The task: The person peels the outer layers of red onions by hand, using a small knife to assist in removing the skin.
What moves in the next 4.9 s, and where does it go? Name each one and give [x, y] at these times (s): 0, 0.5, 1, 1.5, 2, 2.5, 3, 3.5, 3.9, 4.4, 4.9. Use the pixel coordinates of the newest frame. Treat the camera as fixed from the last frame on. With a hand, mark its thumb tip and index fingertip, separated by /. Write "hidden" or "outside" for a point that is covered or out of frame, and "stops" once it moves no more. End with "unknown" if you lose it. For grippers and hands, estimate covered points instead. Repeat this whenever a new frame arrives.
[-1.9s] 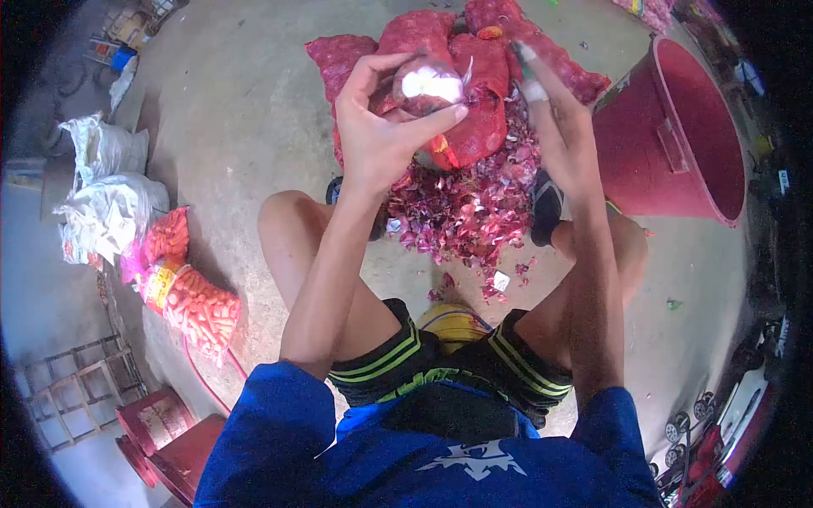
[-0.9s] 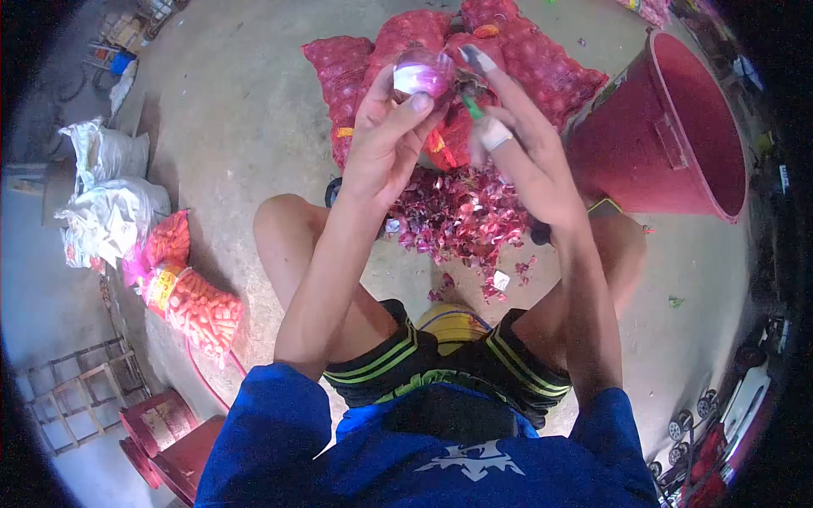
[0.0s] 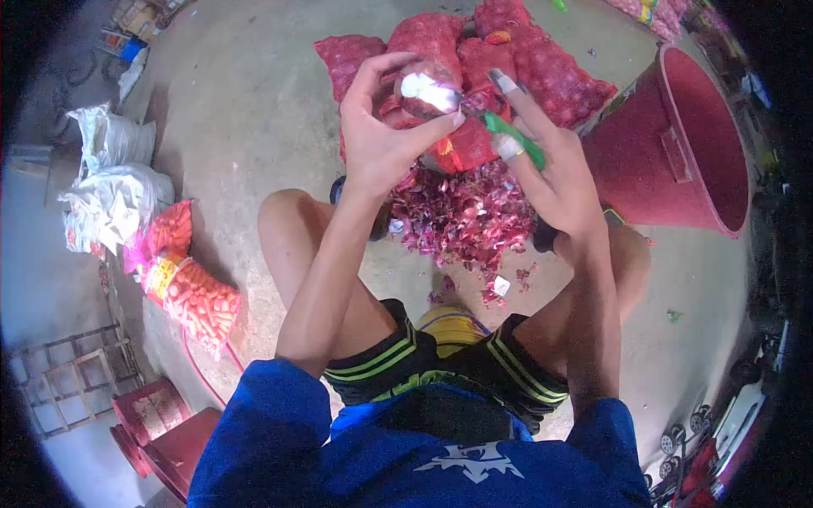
red onion: [428, 89] [434, 89] [440, 97] [451, 103] [425, 82] [434, 77] [432, 87] [435, 95] [418, 71] [425, 92] [426, 89]
small green-handled knife: [498, 124] [489, 109] [486, 117] [512, 89] [553, 80] [511, 102] [490, 110] [480, 126] [485, 127] [481, 121] [492, 95]
left hand: [461, 120]/[421, 59] [461, 118]/[423, 64] [470, 128]/[437, 67] [475, 140]/[443, 60] [420, 110]/[417, 51] [396, 80]/[420, 75] [402, 74]/[437, 74] [452, 124]/[415, 77] [435, 98]/[390, 57] [456, 118]/[404, 70] [454, 114]/[399, 70]
right hand: [508, 145]/[504, 80] [499, 134]/[499, 79] [493, 136]/[485, 80] [513, 107]/[504, 73] [552, 96]/[549, 71] [518, 121]/[519, 79] [500, 125]/[497, 80] [501, 145]/[495, 75] [500, 144]/[497, 80] [496, 145]/[489, 80] [496, 124]/[486, 75]

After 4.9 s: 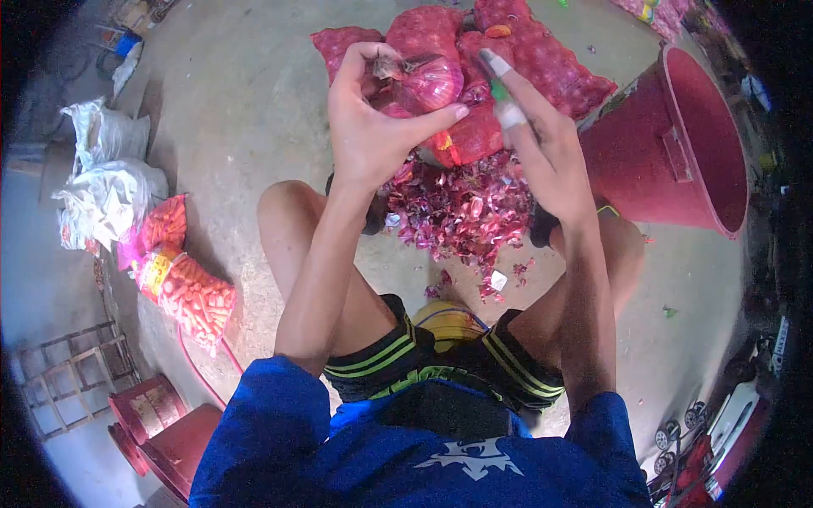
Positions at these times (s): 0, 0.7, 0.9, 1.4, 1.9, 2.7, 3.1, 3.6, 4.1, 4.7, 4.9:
red onion: [431, 83] [415, 78] [423, 82] [427, 84] [423, 87] [431, 94] [430, 80] [436, 89] [430, 100] stops
small green-handled knife: [498, 90] [480, 96] [480, 101] [477, 99] [467, 98] [474, 103] [486, 115] [488, 98] [485, 122] stops
left hand: [459, 109]/[402, 62] [440, 97]/[384, 64] [448, 99]/[391, 65] [451, 101]/[398, 66] [452, 102]/[396, 66] [458, 117]/[399, 74] [452, 107]/[403, 61] [465, 114]/[412, 67] [464, 130]/[412, 72] stops
right hand: [502, 120]/[492, 70] [485, 121]/[481, 77] [490, 120]/[488, 68] [488, 127]/[488, 72] [473, 124]/[464, 71] [487, 129]/[466, 74] [500, 136]/[481, 70] [500, 124]/[485, 70] [500, 143]/[474, 88] [496, 148]/[474, 90] [499, 137]/[475, 89]

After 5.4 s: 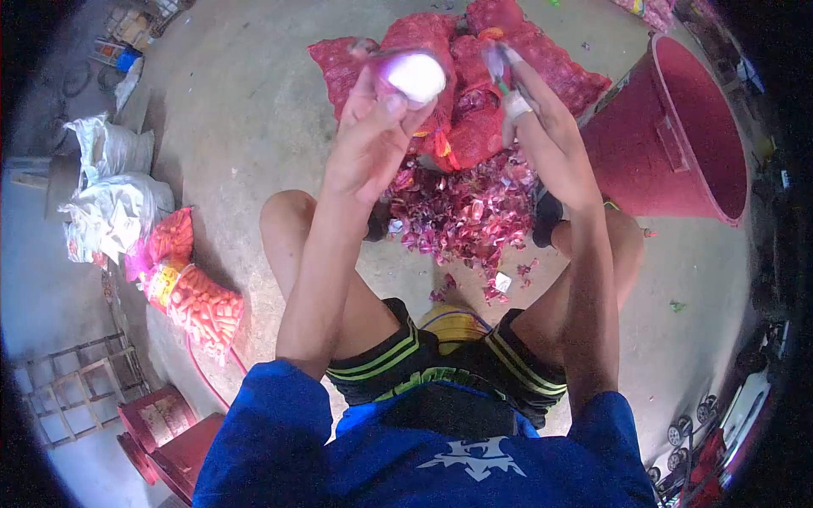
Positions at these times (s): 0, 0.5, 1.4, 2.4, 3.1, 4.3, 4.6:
red onion: [410, 77] [432, 82] [419, 102] [438, 104] [429, 95] [444, 94] [435, 95]
small green-handled knife: [503, 89] [469, 99] [478, 125] [501, 108] [483, 115] [481, 99] [530, 81]
left hand: [401, 101]/[390, 57] [403, 84]/[435, 70] [406, 98]/[431, 82] [452, 137]/[427, 67] [458, 123]/[418, 65] [457, 100]/[453, 81] [434, 102]/[434, 66]
right hand: [511, 106]/[503, 62] [482, 127]/[473, 63] [496, 147]/[472, 75] [513, 128]/[501, 82] [490, 128]/[476, 101] [494, 119]/[481, 70] [533, 98]/[529, 65]

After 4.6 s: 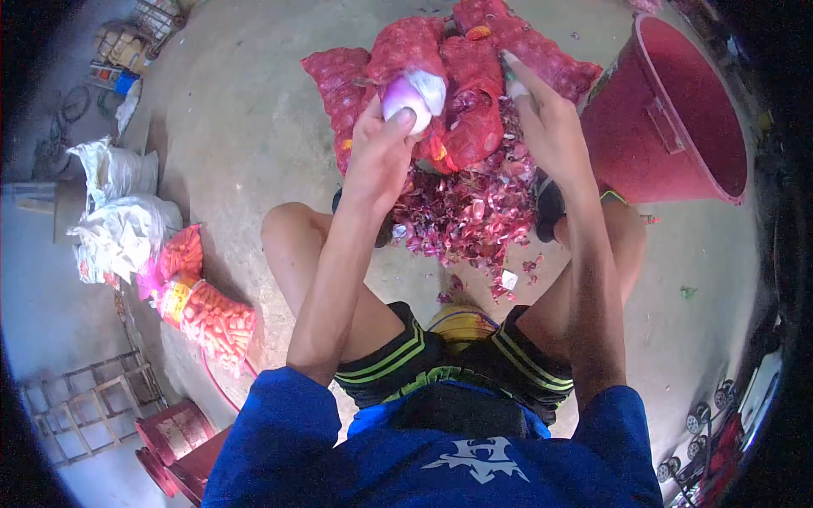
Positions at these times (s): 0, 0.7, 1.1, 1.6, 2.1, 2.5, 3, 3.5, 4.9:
red onion: [412, 102] [413, 105] [411, 105] [426, 108] [413, 107] [411, 113] [414, 110] [438, 127] [427, 105]
small green-handled knife: [509, 76] [493, 74] [445, 110] [485, 84] [451, 120] [491, 75] [454, 113] [508, 68] [475, 99]
left hand: [410, 109]/[410, 73] [415, 118]/[411, 85] [431, 121]/[396, 81] [433, 135]/[411, 74] [440, 132]/[393, 83] [437, 144]/[401, 86] [434, 137]/[397, 87] [429, 149]/[435, 104] [433, 114]/[419, 83]
right hand: [514, 94]/[507, 61] [497, 91]/[485, 53] [454, 133]/[437, 89] [489, 103]/[484, 67] [464, 146]/[447, 87] [492, 96]/[481, 63] [467, 135]/[447, 83] [508, 90]/[498, 54] [480, 112]/[467, 78]

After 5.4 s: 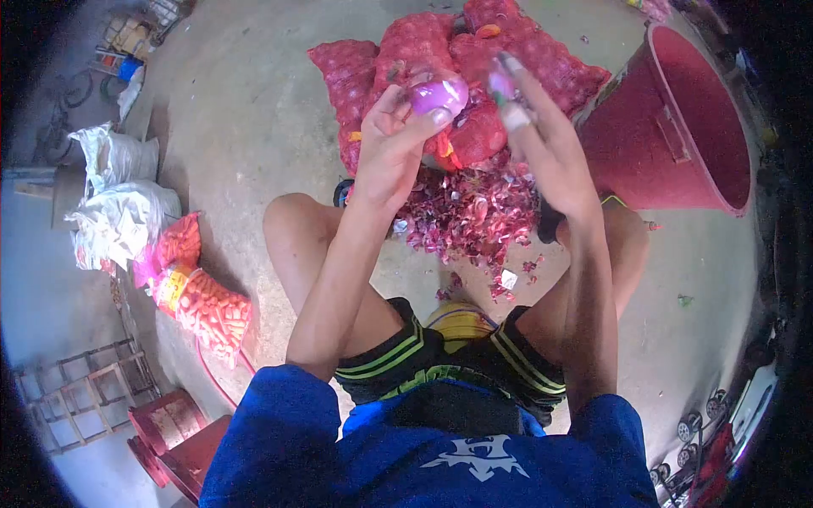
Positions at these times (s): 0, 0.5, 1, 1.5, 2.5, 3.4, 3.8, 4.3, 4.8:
red onion: [438, 97] [439, 101] [431, 103] [439, 102] [433, 90] [402, 100] [426, 105] [436, 103] [437, 121]
small green-handled knife: [500, 99] [497, 81] [481, 125] [497, 98] [475, 105] [487, 116] [473, 128] [470, 124] [490, 108]
left hand: [442, 116]/[428, 72] [440, 118]/[430, 75] [433, 117]/[427, 76] [429, 120]/[430, 74] [452, 120]/[416, 58] [401, 115]/[383, 71] [422, 113]/[409, 79] [453, 130]/[424, 78] [436, 139]/[430, 93]
right hand: [510, 113]/[506, 69] [499, 101]/[492, 59] [493, 141]/[478, 82] [505, 112]/[489, 74] [486, 127]/[473, 80] [504, 135]/[497, 84] [490, 148]/[486, 84] [484, 144]/[488, 67] [500, 125]/[509, 83]

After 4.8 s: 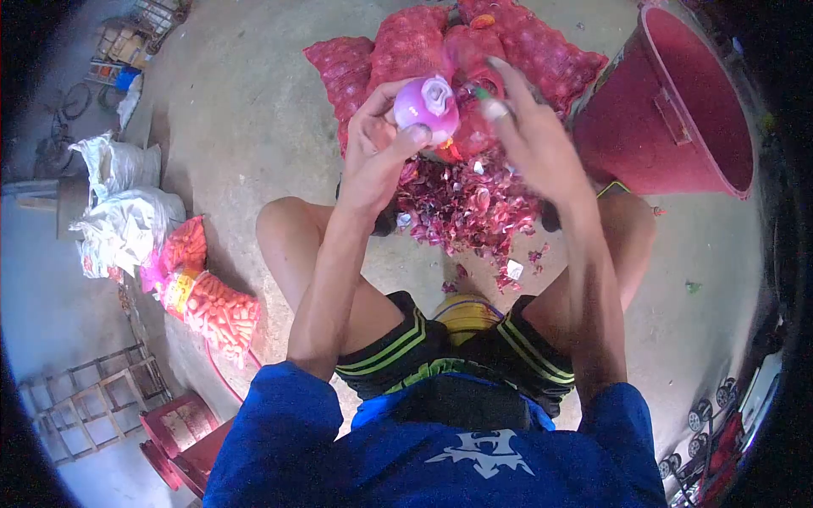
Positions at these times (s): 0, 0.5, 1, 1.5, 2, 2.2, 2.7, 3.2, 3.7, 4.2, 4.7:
red onion: [427, 109] [440, 91] [466, 97] [446, 126] [457, 128] [454, 123] [440, 112] [441, 110] [441, 108] [417, 100] [429, 104]
small green-handled knife: [481, 94] [502, 118] [511, 125] [533, 119] [504, 147] [503, 132] [528, 109] [497, 138] [499, 135] [542, 112] [493, 134]
left hand: [426, 127]/[419, 82] [444, 115]/[426, 61] [464, 115]/[452, 62] [413, 111]/[448, 92] [426, 111]/[457, 101] [425, 109]/[456, 100] [403, 103]/[438, 85] [430, 114]/[436, 75] [439, 125]/[429, 71] [412, 112]/[407, 72] [423, 113]/[415, 70]
right hand: [492, 111]/[500, 68] [516, 129]/[515, 67] [521, 145]/[525, 74] [546, 141]/[538, 81] [507, 167]/[491, 96] [511, 153]/[494, 90] [540, 128]/[541, 78] [517, 157]/[503, 87] [518, 162]/[501, 96] [544, 129]/[540, 85] [509, 154]/[499, 90]

